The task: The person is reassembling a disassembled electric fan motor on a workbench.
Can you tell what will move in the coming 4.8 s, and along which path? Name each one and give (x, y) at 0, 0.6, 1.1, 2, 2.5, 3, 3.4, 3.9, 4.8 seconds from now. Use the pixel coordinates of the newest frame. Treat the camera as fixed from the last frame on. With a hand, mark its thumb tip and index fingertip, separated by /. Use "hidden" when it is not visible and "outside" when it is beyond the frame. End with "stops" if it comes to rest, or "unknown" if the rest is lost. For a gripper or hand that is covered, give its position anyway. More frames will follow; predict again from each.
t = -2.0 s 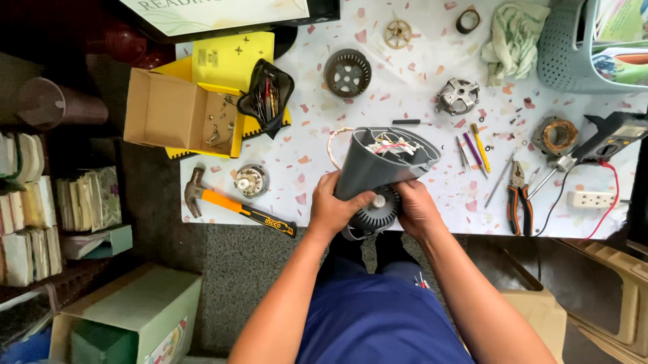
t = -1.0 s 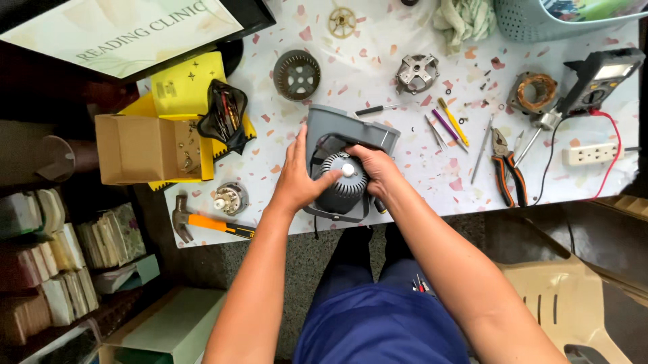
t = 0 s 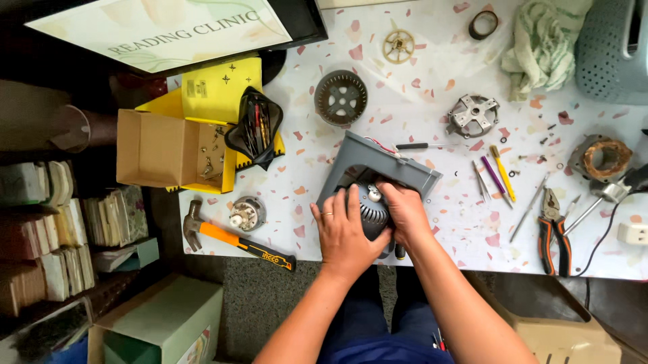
gray fan stand with vented motor head: (377, 188) (379, 189) (382, 190) (384, 189) (395, 184) (400, 187) stops
left hand: (388, 232)/(354, 187) (390, 233)/(369, 185) (393, 234)/(374, 186) (397, 228)/(376, 185) (409, 231)/(383, 190) (416, 232)/(378, 193) (407, 242)/(377, 192) (411, 244)/(389, 188) (410, 230)/(391, 185)
right hand: (377, 185)/(376, 186) (378, 185)/(382, 184) (384, 187)/(386, 186) (386, 190)/(387, 189) (395, 195)/(395, 194) (400, 198)/(402, 199) (406, 202)/(408, 202) (405, 198)/(409, 197) (401, 196)/(403, 196)

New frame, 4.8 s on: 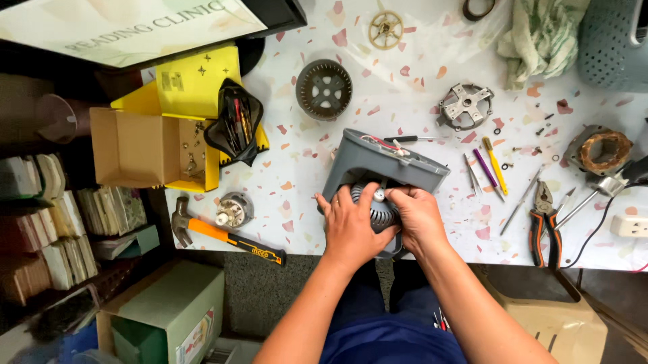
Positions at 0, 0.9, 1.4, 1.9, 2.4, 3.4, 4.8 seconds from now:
gray fan stand with vented motor head: (385, 185) (384, 180) (386, 182) (392, 186) (398, 194) (392, 199) (396, 202)
left hand: (395, 229)/(375, 183) (392, 225)/(372, 181) (392, 229)/(374, 184) (398, 240)/(383, 197) (401, 238)/(388, 212) (399, 253)/(383, 220) (383, 248)/(387, 192)
right hand: (388, 192)/(390, 191) (387, 183)/(391, 180) (389, 187)/(391, 186) (393, 201)/(394, 193) (397, 214)/(393, 208) (397, 223)/(395, 216) (420, 238)/(441, 207)

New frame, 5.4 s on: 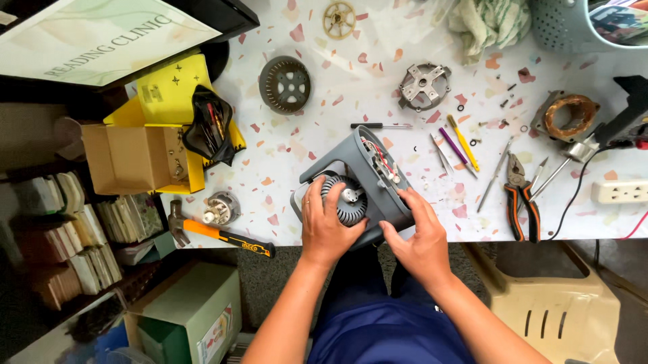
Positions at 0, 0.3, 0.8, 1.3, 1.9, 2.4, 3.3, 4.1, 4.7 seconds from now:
gray fan stand with vented motor head: (357, 188) (357, 192) (351, 194) (347, 194) (346, 193) (345, 193) (338, 191) (333, 194) (333, 198)
left hand: (364, 220)/(341, 182) (367, 222)/(344, 199) (359, 222)/(328, 210) (358, 223)/(330, 209) (357, 222)/(330, 207) (354, 220)/(329, 201) (350, 216)/(321, 202) (344, 218)/(315, 206) (348, 227)/(321, 216)
right hand: (382, 224)/(399, 193) (379, 229)/(396, 196) (379, 235)/(390, 204) (376, 235)/(389, 203) (373, 235)/(386, 202) (372, 238)/(385, 206) (367, 235)/(377, 203) (362, 234)/(370, 201) (360, 233)/(370, 197)

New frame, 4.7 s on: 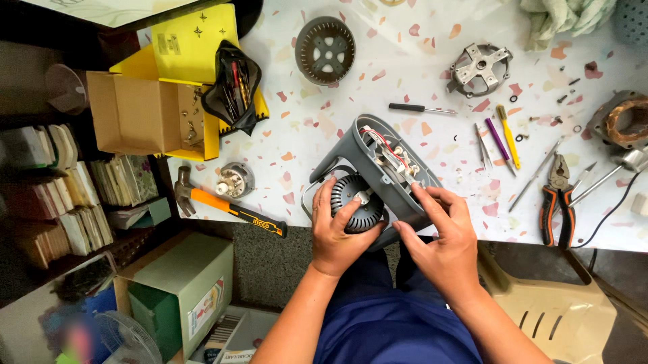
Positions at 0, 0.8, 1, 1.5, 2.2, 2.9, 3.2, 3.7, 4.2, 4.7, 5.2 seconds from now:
left hand: (383, 214)/(359, 199) (382, 217)/(351, 200) (381, 218)/(349, 201) (382, 217)/(351, 198) (383, 216)/(355, 194) (382, 220)/(358, 203) (381, 222)/(356, 205) (376, 220)/(353, 204) (376, 223)/(352, 208) (380, 221)/(354, 205) (372, 214)/(343, 200)
right hand: (398, 221)/(417, 185) (398, 228)/(418, 193) (398, 229)/(417, 194) (396, 232)/(415, 198) (398, 232)/(416, 197) (392, 233)/(411, 197) (388, 230)/(405, 194) (404, 233)/(428, 193) (558, 191)/(556, 182) (571, 171)/(574, 161) (480, 178)/(479, 171)

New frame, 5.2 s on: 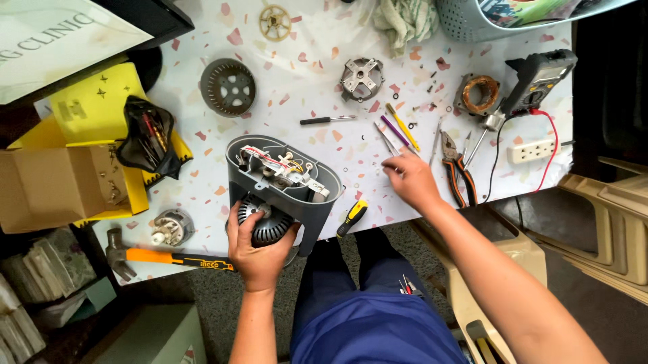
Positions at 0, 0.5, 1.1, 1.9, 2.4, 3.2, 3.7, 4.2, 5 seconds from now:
gray fan stand with vented motor head: (277, 194) (273, 194) (273, 194) (273, 193) (274, 191) (266, 198) (258, 191) (255, 194) (247, 198)
left hand: (297, 220)/(264, 213) (292, 222)/(260, 214) (291, 220)/(259, 214) (291, 219)/(259, 214) (290, 221)/(259, 217) (293, 222)/(267, 217) (276, 217)/(251, 215) (260, 225)/(243, 216) (259, 221)/(243, 212)
right hand: (387, 167)/(384, 162) (422, 138)/(419, 133) (438, 79)/(437, 70) (439, 81)/(437, 71) (432, 82)/(438, 73) (270, 204)/(263, 202) (253, 222)/(251, 226) (267, 236)/(265, 236) (269, 218)/(262, 218)

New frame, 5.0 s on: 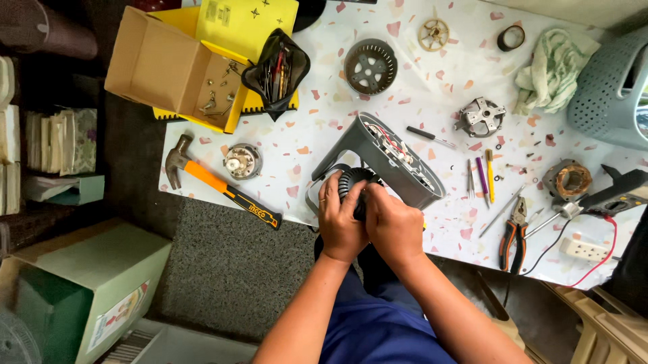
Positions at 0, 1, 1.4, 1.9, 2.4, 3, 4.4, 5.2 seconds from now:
left hand: (371, 196)/(364, 182) (371, 197)/(363, 183) (375, 200)/(363, 187) (376, 200)/(366, 188) (375, 199)/(366, 187) (374, 198)/(366, 186) (374, 198)/(369, 189) (384, 209)/(365, 186)
right hand: (373, 197)/(367, 195) (371, 190)/(371, 191) (375, 196)/(371, 193) (375, 195)/(376, 192) (375, 193)/(375, 197) (373, 193)/(378, 198) (374, 194)/(380, 200) (511, 228)/(509, 224)

